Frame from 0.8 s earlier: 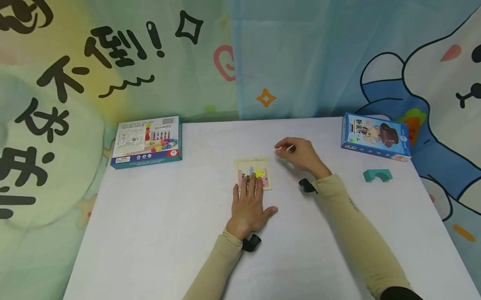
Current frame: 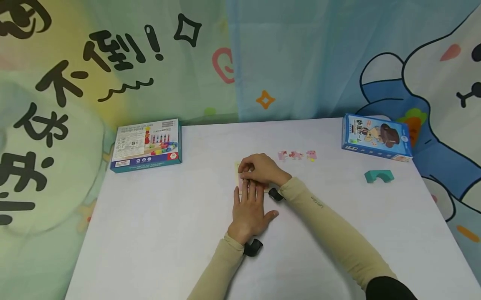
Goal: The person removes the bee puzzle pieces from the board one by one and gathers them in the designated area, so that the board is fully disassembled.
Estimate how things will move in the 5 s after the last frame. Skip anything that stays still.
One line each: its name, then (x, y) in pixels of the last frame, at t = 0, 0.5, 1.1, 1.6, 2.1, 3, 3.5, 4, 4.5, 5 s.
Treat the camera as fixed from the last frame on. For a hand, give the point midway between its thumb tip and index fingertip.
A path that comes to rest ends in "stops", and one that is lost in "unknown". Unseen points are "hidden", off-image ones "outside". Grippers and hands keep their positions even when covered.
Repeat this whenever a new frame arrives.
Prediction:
pink puzzle piece with bee tail: (243, 177) (242, 177) (243, 177) (245, 173) (256, 163) (290, 168) (289, 170) (287, 171) (286, 171) hidden
right hand: (246, 174) (246, 173) (247, 172) (247, 165) (261, 159) (294, 166) (292, 167) (296, 170) (295, 170) (285, 163)

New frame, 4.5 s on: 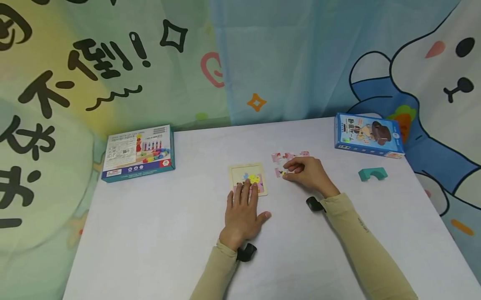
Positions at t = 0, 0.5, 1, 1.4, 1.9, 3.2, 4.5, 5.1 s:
puzzle piece with bee stripes and blue wing: (247, 178) (247, 178) (247, 178) (247, 178) (248, 181) (248, 180) (252, 178) (294, 166)
right hand: (289, 171) (279, 164) (253, 171) (253, 170) (254, 172) (252, 173) (258, 173) (302, 161)

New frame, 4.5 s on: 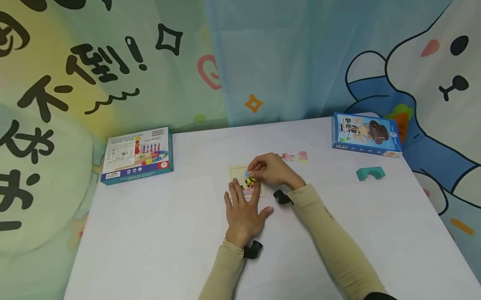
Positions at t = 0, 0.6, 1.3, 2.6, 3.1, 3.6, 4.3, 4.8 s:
puzzle piece with bee stripes and blue wing: (250, 179) (292, 166) stops
right hand: (255, 173) (299, 161) (300, 164) (295, 163) (273, 168) (258, 174) (260, 176) (261, 177)

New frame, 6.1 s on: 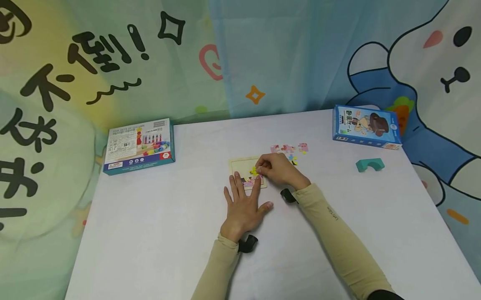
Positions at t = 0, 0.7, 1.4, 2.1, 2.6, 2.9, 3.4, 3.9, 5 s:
yellow bee face puzzle piece: (256, 171) (256, 171) (262, 159) (292, 156) (306, 157) (305, 158) stops
right hand: (262, 169) (262, 168) (269, 157) (301, 152) (315, 154) (314, 156) (312, 158) (311, 159) (269, 177)

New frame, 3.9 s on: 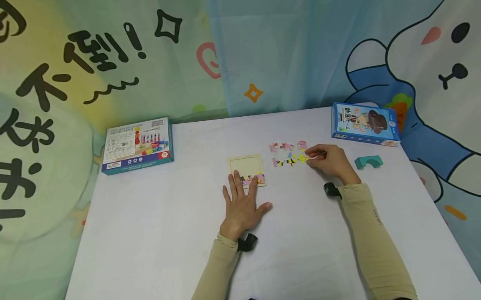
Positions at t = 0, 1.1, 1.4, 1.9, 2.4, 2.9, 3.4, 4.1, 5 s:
right hand: (310, 157) (268, 175) (266, 177) (264, 177) (264, 176) (263, 168) (252, 167) (243, 174) (243, 174)

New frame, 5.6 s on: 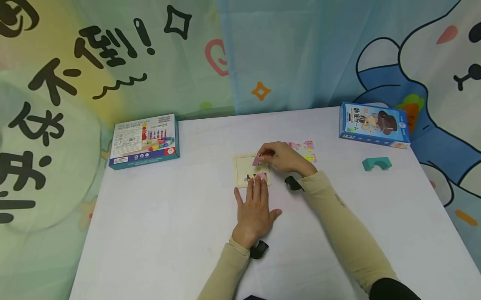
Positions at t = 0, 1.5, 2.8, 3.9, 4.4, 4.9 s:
purple-pink corner puzzle piece: (257, 162) (291, 174) (287, 177) (288, 178) hidden hidden
right hand: (264, 159) (297, 169) (293, 176) (281, 166) (259, 168) (253, 173)

